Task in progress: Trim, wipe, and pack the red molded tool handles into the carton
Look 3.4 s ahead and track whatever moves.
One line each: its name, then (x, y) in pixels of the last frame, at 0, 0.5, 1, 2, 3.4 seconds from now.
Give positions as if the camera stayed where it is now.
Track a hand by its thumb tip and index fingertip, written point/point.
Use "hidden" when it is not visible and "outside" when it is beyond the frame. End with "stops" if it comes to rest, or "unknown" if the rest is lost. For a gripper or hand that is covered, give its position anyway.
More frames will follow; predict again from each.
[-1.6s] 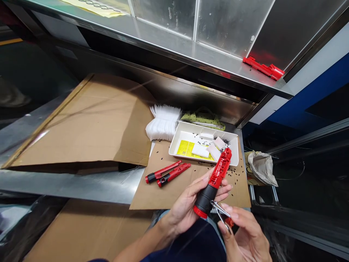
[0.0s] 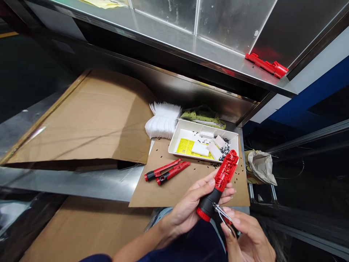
metal nail clipper: (225, 218) (227, 217) (227, 218) (228, 218) (238, 216)
right hand: (226, 221)/(230, 224) (229, 223)/(236, 224) (230, 226)/(236, 230) (230, 224)/(236, 228) (240, 225)/(250, 225)

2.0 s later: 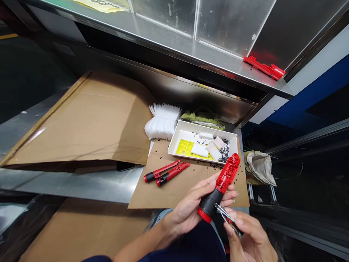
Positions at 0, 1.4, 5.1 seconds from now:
metal nail clipper: (227, 217) (237, 215) hidden
right hand: (229, 223)/(235, 227) (239, 223)/(249, 223) unknown

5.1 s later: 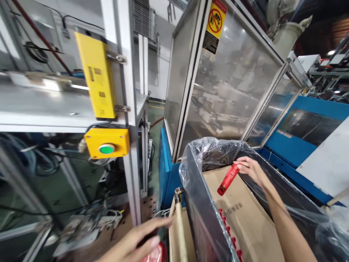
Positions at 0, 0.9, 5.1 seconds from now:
all-red molded handle shell: (229, 178) (161, 177) (42, 90)
right hand: (235, 165)/(235, 162) outside/(102, 244) unknown

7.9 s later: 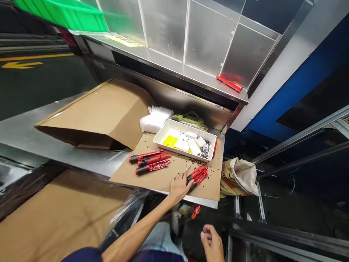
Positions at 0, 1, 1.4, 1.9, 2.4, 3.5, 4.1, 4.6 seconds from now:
metal nail clipper: hidden hidden (188, 159) (172, 164) (168, 161) hidden (169, 164) (172, 164)
red handle with black grip: (195, 174) (157, 148) (170, 147) stops
red handle with black grip: (198, 180) (176, 154) stops
left hand: (192, 180)/(187, 173) (154, 146)/(162, 146) (167, 141)/(176, 140) (168, 138)/(180, 139) (167, 139)/(178, 139) (171, 141)/(183, 141) stops
right hand: (201, 230)/(202, 229) (184, 165)/(186, 164) (187, 163)/(194, 158) (170, 171)/(175, 166) (167, 165)/(171, 163) unknown

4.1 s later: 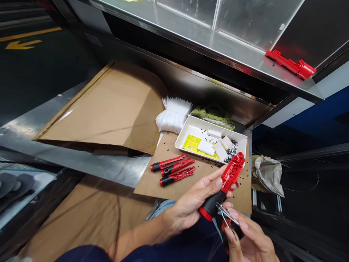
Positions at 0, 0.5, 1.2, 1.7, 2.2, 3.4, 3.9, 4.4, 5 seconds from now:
metal nail clipper: (227, 216) (234, 220) (245, 226) (230, 217) (235, 216) hidden hidden hidden hidden
red handle with black grip: (223, 186) (223, 187) (224, 187) (225, 187) (224, 186) (198, 168) (198, 176) (198, 181) (202, 164)
left hand: (227, 180)/(233, 166) (228, 182)/(235, 167) (228, 180)/(235, 168) (229, 180)/(235, 167) (227, 177)/(236, 168) (212, 178)/(214, 163) (220, 187)/(221, 171) (221, 190)/(218, 178) (211, 171)/(213, 155)
right hand: (227, 226)/(235, 227) (235, 233)/(245, 232) (244, 241)/(251, 238) (229, 226)/(237, 229) (237, 229)/(247, 229) (225, 185)/(221, 186) (226, 184)/(221, 183) (224, 181)/(222, 186) (236, 183)/(231, 191)

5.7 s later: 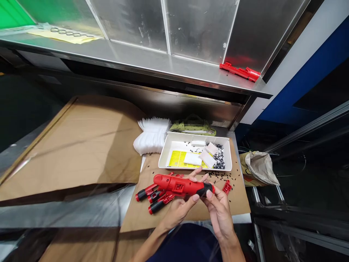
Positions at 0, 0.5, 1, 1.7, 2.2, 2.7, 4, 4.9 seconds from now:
red handle with black grip: (184, 187) (188, 199) (178, 176) (186, 196) (182, 196) (167, 200) stops
red handle with black grip: (226, 190) (226, 190) (226, 190) (226, 190) (218, 199) (196, 192) (186, 201) (182, 183)
left hand: (202, 194)/(200, 175) (209, 200)/(208, 184) (187, 180)/(191, 163) (183, 204)/(185, 193) (195, 199)/(198, 193) (206, 195)/(218, 190) (209, 201)/(209, 190) (197, 187)/(203, 175)
right hand: (206, 191)/(202, 184) (213, 186)/(206, 184) (219, 187)/(214, 185) (227, 194)/(229, 202) (221, 196)/(221, 211) (218, 193)/(208, 211) (211, 191)/(210, 195) (208, 192)/(203, 185)

